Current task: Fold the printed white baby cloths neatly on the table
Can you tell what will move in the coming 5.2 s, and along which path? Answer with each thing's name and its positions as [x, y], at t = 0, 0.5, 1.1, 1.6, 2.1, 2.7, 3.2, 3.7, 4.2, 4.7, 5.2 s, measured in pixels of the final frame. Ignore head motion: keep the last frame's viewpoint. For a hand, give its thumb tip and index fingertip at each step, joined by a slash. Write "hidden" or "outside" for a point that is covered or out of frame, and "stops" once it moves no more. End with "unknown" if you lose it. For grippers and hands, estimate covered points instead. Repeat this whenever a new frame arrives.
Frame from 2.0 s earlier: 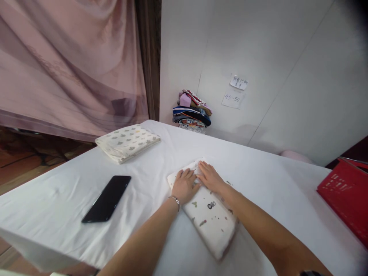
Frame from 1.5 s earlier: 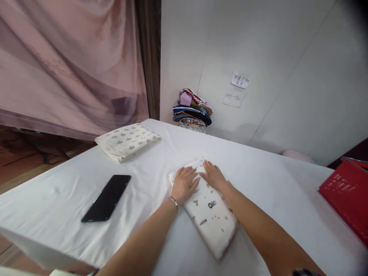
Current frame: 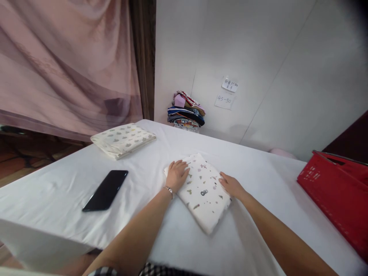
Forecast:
folded white cloth with small colorful prints: [201, 189] [201, 189] [202, 186] [196, 183] [194, 181] stops
left hand: [188, 170]/[189, 167] [176, 171]/[168, 164] [182, 171]/[174, 164] [181, 173]/[175, 163] [217, 181]/[214, 181] [216, 181]/[214, 182] unknown
right hand: [220, 180]/[220, 173] [222, 182]/[224, 182] [225, 195]/[228, 200] [220, 203]/[224, 210] [221, 182]/[219, 184] [219, 182]/[217, 185] [220, 183]/[218, 185] [222, 186]/[216, 182] [223, 185]/[218, 181] [218, 168]/[216, 171] [214, 166]/[215, 169]

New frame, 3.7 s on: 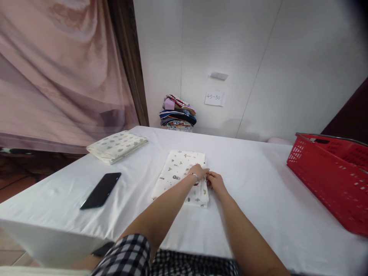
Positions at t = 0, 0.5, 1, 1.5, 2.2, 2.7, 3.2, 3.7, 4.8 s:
right hand: [208, 177]/[203, 174] [209, 176]/[205, 173] [205, 161]/[204, 165] [203, 160]/[204, 163] [204, 160]/[204, 163] [205, 169]/[205, 170] [206, 182]/[208, 187] [207, 185]/[208, 187] [204, 170]/[205, 172]

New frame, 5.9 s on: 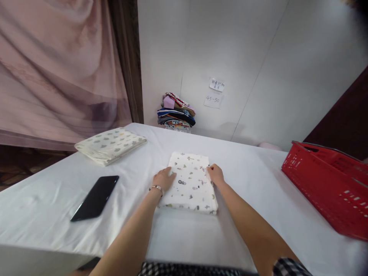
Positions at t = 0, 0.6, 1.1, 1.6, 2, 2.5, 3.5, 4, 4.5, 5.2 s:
left hand: [174, 173]/[171, 168] [172, 172]/[168, 167] [168, 173]/[166, 169] [169, 171]/[166, 169] [169, 171]/[166, 169] [168, 170]/[166, 170] [169, 170]/[166, 169] [185, 195]/[181, 181] [198, 205]/[208, 198] [190, 209]/[203, 197]
right hand: [208, 168]/[209, 171] [208, 168]/[208, 170] [207, 168]/[206, 170] [206, 161]/[206, 165] [205, 160]/[206, 164] [205, 159]/[205, 163] [211, 179]/[210, 174] [212, 183]/[212, 176] [213, 184]/[210, 180] [212, 181]/[206, 181]

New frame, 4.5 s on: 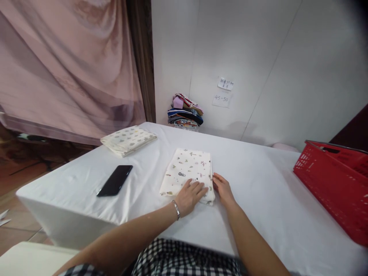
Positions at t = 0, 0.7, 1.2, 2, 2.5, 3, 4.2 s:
folded white cloth with small colorful prints: [188, 175] [186, 176] [185, 182] [197, 171] stops
left hand: [198, 195]/[208, 190] [189, 196]/[202, 187] [194, 208]/[203, 203] [173, 185]/[182, 182] [197, 186]/[194, 187] [199, 183]/[195, 187] [200, 189]/[198, 187]
right hand: [213, 178]/[211, 174] [212, 174]/[207, 175] [210, 163]/[210, 162] [230, 176]/[235, 168] [217, 182]/[213, 180] [217, 179]/[213, 177] [219, 182]/[215, 182]

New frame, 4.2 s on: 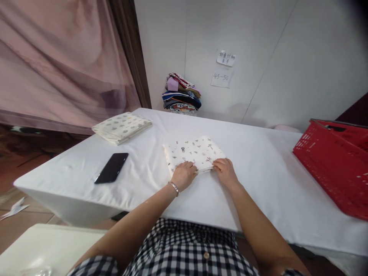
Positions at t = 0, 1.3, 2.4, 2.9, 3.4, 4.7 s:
left hand: [196, 173]/[195, 172] [196, 168]/[194, 171] [192, 170]/[195, 171] [192, 169]/[194, 170] [193, 172]/[193, 169] [178, 182]/[177, 180]

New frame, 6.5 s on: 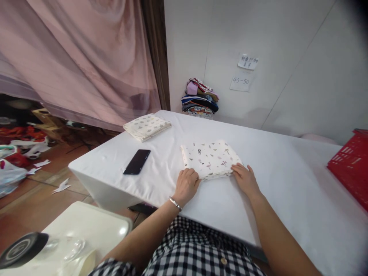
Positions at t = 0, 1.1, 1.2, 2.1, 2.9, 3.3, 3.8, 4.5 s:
folded white cloth with small colorful prints: [210, 159] [211, 160] [211, 160] [209, 160] [201, 155] [200, 156] stops
left hand: [199, 179]/[198, 181] [190, 158]/[184, 150] [190, 159]/[184, 150] [188, 157]/[185, 145] [212, 169]/[213, 158] [215, 177]/[218, 166] [212, 179]/[215, 171] [184, 162]/[188, 159]
right hand: [235, 172]/[230, 168] [236, 172]/[230, 169] [238, 170]/[232, 167] [232, 163]/[235, 159] [233, 156]/[234, 153] [226, 152]/[225, 148] [227, 153]/[226, 149] [213, 160]/[211, 159]

